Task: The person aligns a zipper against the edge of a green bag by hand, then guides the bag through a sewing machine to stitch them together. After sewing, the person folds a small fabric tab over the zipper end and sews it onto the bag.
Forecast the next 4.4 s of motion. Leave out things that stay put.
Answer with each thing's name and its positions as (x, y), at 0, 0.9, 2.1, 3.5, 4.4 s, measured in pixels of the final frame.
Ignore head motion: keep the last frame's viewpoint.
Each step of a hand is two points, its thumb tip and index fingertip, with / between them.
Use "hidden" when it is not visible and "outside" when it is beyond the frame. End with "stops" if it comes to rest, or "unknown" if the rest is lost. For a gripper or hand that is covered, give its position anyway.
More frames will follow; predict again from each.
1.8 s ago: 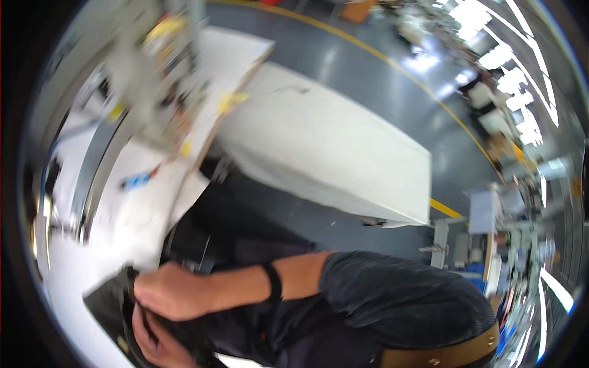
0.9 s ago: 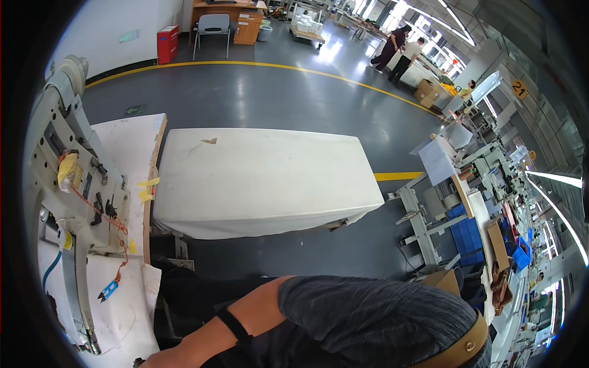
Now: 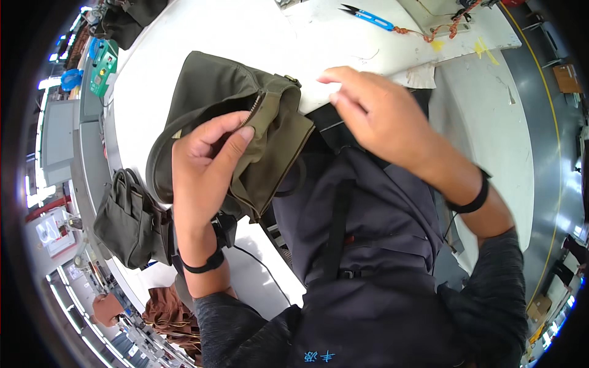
olive green zippered bag: (235, 124) (228, 135) (228, 140) (225, 146) (223, 144)
left hand: (248, 132)/(251, 118) (285, 139)/(287, 119) (279, 119)/(277, 113) (276, 120)/(274, 107) (289, 128)/(288, 123)
right hand: (336, 95)/(329, 81) (304, 119)/(295, 119) (302, 112)/(301, 101) (298, 123)/(291, 114) (304, 120)/(296, 108)

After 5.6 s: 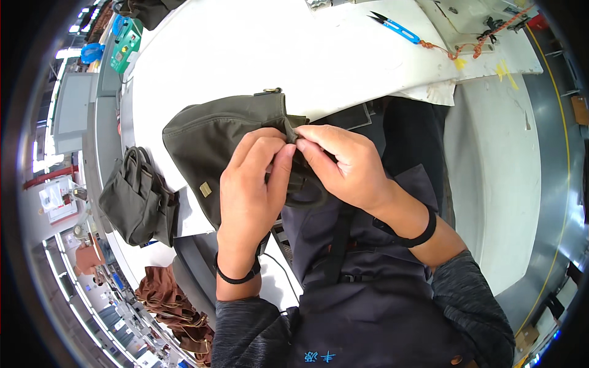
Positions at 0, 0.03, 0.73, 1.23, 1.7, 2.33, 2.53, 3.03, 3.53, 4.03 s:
olive green zippered bag: (235, 155) (234, 155) (231, 160) (240, 164) (253, 165) (238, 170) (239, 173) (230, 196) (241, 194) (240, 192)
left hand: (288, 147)/(283, 145) (287, 148)/(282, 146) (301, 140)/(295, 137) (300, 157)/(297, 155) (258, 165)/(248, 133) (271, 201)/(246, 170) (268, 203)/(236, 169) (203, 222)/(159, 160) (192, 147)/(187, 116) (187, 161)/(202, 140)
right hand: (303, 146)/(300, 130) (304, 145)/(301, 129) (313, 140)/(307, 130) (304, 142)/(298, 135) (312, 153)/(303, 143) (271, 199)/(266, 177) (250, 214)/(237, 191) (234, 170)/(207, 160) (194, 111)/(228, 103) (221, 122)/(219, 115)

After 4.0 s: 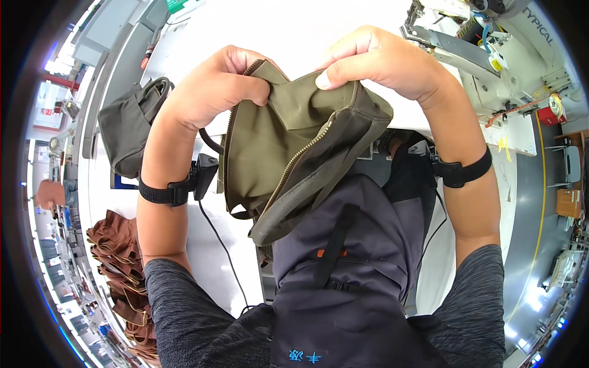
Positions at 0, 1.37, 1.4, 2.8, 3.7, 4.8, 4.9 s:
olive green zippered bag: (296, 149) (319, 90) (319, 91) (317, 89) (314, 93) (316, 95) (319, 95)
left hand: (259, 100)/(283, 90) (349, 128)/(348, 124) (347, 131)/(346, 126) (338, 118)/(340, 109) (339, 115)/(328, 112) (346, 108)/(359, 105) (349, 110)/(361, 108)
right hand: (323, 83)/(311, 79) (353, 131)/(342, 117) (352, 133)/(342, 119) (349, 127)/(337, 125) (346, 127)/(342, 122) (354, 119)/(341, 112) (356, 120)/(343, 114)

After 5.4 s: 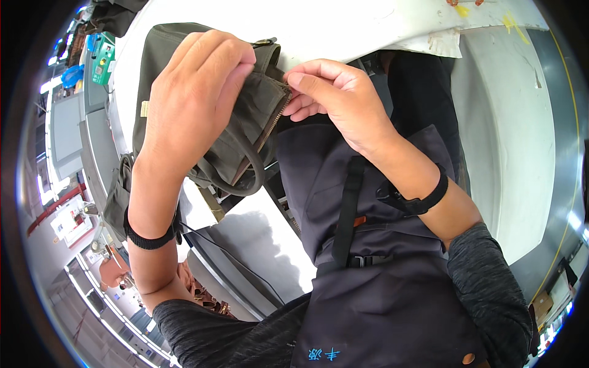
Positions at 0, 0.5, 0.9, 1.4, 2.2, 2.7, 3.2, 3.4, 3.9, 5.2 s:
olive green zippered bag: (214, 106) (215, 106) (214, 102) (204, 104) (201, 114) (214, 109) (220, 106) (220, 105) (214, 97) (223, 136)
left hand: (242, 68)/(246, 59) (234, 72)/(238, 58) (230, 71)/(230, 59) (237, 72)/(238, 59) (251, 92)/(273, 67) (255, 99)/(268, 79) (260, 89)/(279, 69) (264, 85)/(280, 63) (250, 59)/(254, 44) (233, 52)/(222, 51)
right hand: (293, 78)/(282, 82) (312, 84)/(308, 86) (294, 135)/(295, 129) (266, 85)/(262, 82) (283, 107)/(277, 95) (283, 98)/(272, 98) (291, 90)/(280, 91) (293, 85)/(284, 87) (285, 58)/(276, 57) (261, 40)/(253, 40)

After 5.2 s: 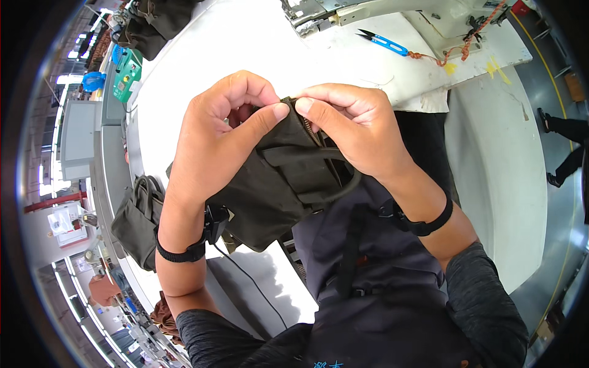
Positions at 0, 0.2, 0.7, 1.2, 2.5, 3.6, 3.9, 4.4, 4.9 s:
olive green zippered bag: (265, 175) (264, 172) (271, 173) (273, 175) (280, 175) (279, 177) (283, 174) (287, 178) (281, 185)
left hand: (278, 110)/(270, 108) (282, 112)/(273, 110) (279, 118)/(272, 112) (281, 114)/(270, 107) (283, 109)/(282, 104) (291, 118)/(286, 115) (290, 115)/(287, 111) (300, 119)/(297, 116) (305, 133)/(307, 134)
right hand: (301, 106)/(292, 103) (304, 103)/(296, 103) (305, 105)/(298, 107) (306, 110)/(299, 108) (305, 107)/(304, 107) (307, 119)/(310, 117) (307, 117)/(306, 115) (322, 113)/(310, 114) (320, 139)/(328, 144)

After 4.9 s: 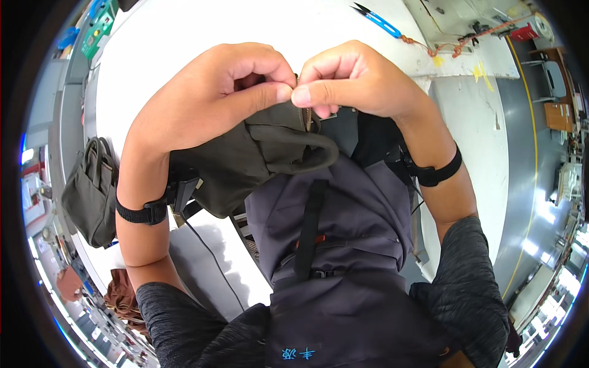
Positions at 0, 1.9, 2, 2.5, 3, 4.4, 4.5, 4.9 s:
olive green zippered bag: (244, 147) (226, 196) (221, 199) (104, 138) (173, 71) (235, 89) (230, 85) (229, 56)
left hand: (281, 91)/(283, 92) (195, 173)/(185, 128) (180, 164)/(178, 133) unknown
right hand: (298, 99)/(303, 108) (241, 146)/(229, 148) (230, 163)/(220, 163) (150, 72)/(139, 82) (255, 19)/(238, 25) (304, 7)/(298, 14) outside/(295, 5) outside

